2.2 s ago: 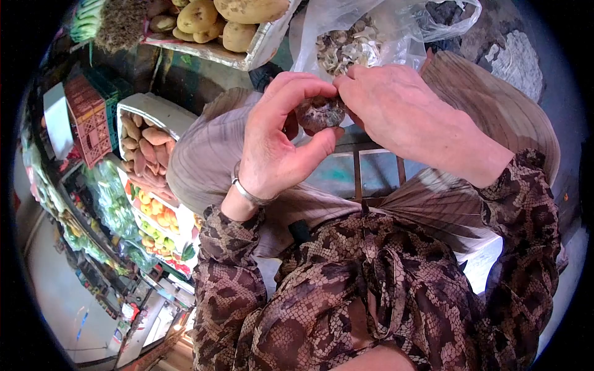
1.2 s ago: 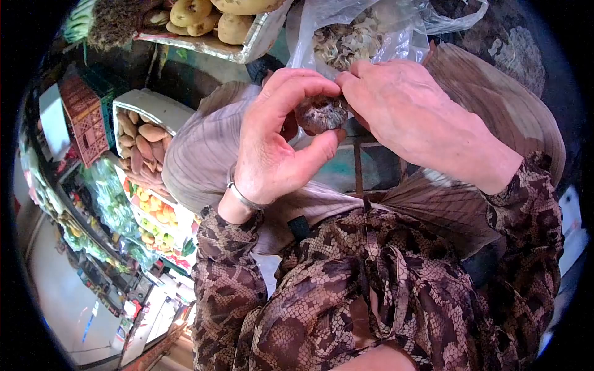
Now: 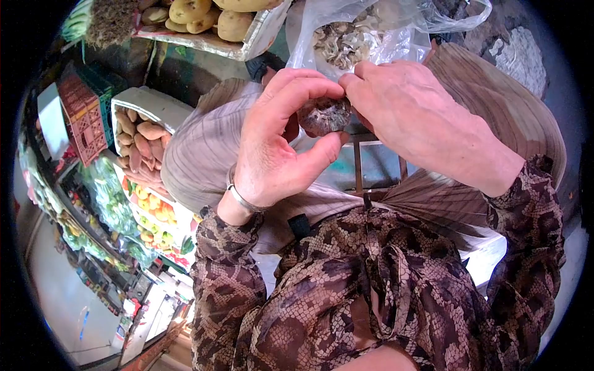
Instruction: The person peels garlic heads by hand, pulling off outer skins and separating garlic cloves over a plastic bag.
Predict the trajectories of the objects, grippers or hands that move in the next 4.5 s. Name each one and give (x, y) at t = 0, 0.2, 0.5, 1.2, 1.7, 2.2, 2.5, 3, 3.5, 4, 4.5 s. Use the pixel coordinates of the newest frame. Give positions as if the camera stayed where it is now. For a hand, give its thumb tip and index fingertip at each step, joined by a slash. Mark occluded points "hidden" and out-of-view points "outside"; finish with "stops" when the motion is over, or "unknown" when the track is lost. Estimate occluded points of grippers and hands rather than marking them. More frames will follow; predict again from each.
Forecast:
garlic head: (324, 115) (325, 114) (326, 114) (254, 59) (257, 55) hidden hidden hidden hidden hidden hidden
left hand: (326, 139)/(333, 93) (327, 138)/(333, 92) (330, 136)/(335, 90) (235, 86)/(263, 26) (252, 81)/(258, 19) (292, 53)/(299, 20) (288, 57)/(299, 32) (284, 63)/(294, 33) (281, 36)/(298, 27) (272, 53)/(287, 37) (260, 90)/(256, 57)
right hand: (366, 107)/(359, 91) (369, 108)/(362, 92) (375, 106)/(367, 95) (338, 39)/(339, 37) (324, 25)/(307, 4) (293, 39)/(293, 41) (288, 39)/(290, 41) (272, 40)/(278, 44) (280, 43)/(285, 45) (257, 62)/(265, 59) (279, 58)/(288, 57)

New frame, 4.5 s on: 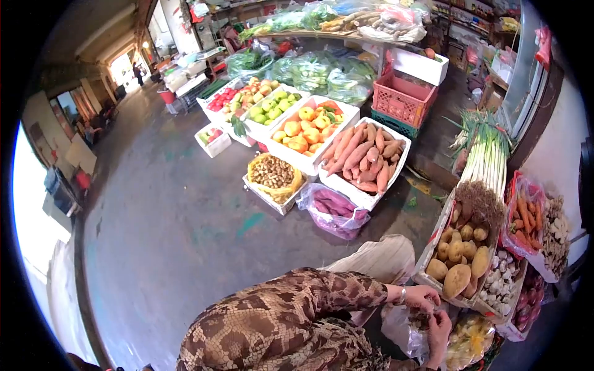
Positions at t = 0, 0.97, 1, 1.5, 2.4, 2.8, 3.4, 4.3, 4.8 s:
garlic head: hidden (414, 308) (413, 309) (414, 308) (415, 310) (416, 308) (418, 309) (420, 344) (417, 346)
left hand: (429, 311)/(436, 306) (420, 308)/(426, 309) (420, 308)/(427, 309) (419, 305)/(424, 308) (421, 305)/(426, 311) (420, 308)/(426, 309) (423, 306)/(426, 308) (418, 344)/(423, 340) (412, 340)/(416, 338)
right hand: (433, 314)/(432, 316) (420, 306)/(418, 302) (420, 306)/(417, 302) (419, 305)/(416, 303) (416, 305)/(414, 304) (416, 306)/(413, 305) (411, 315)/(411, 311) (416, 350)/(425, 343) (416, 349)/(423, 344)

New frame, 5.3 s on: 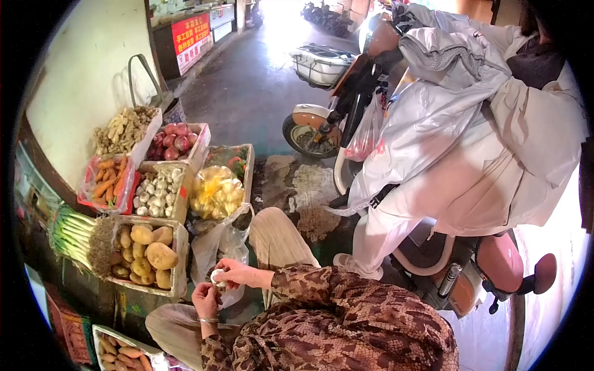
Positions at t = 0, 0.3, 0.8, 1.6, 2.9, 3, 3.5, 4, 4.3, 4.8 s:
garlic head: (218, 276) (218, 278) (218, 283) (175, 242) hidden hidden (196, 290) (196, 283) (197, 281) (196, 286)
left hand: (212, 285)/(213, 286) (212, 286)/(213, 287) (207, 287)/(209, 288) (211, 294)/(209, 291) (192, 271)/(194, 277) (192, 270)/(195, 276) (191, 272)/(193, 278) (191, 269)/(195, 275) (192, 267)/(197, 273) (199, 281)/(198, 280)
right hand: (214, 277)/(216, 272) (214, 276)/(217, 273) (212, 269)/(208, 275) (171, 236)/(172, 242) (356, 144)/(360, 133) (365, 153)/(369, 142) (341, 191)/(343, 182) (343, 264)/(342, 258) (360, 234)/(369, 214) (312, 249)/(311, 228)

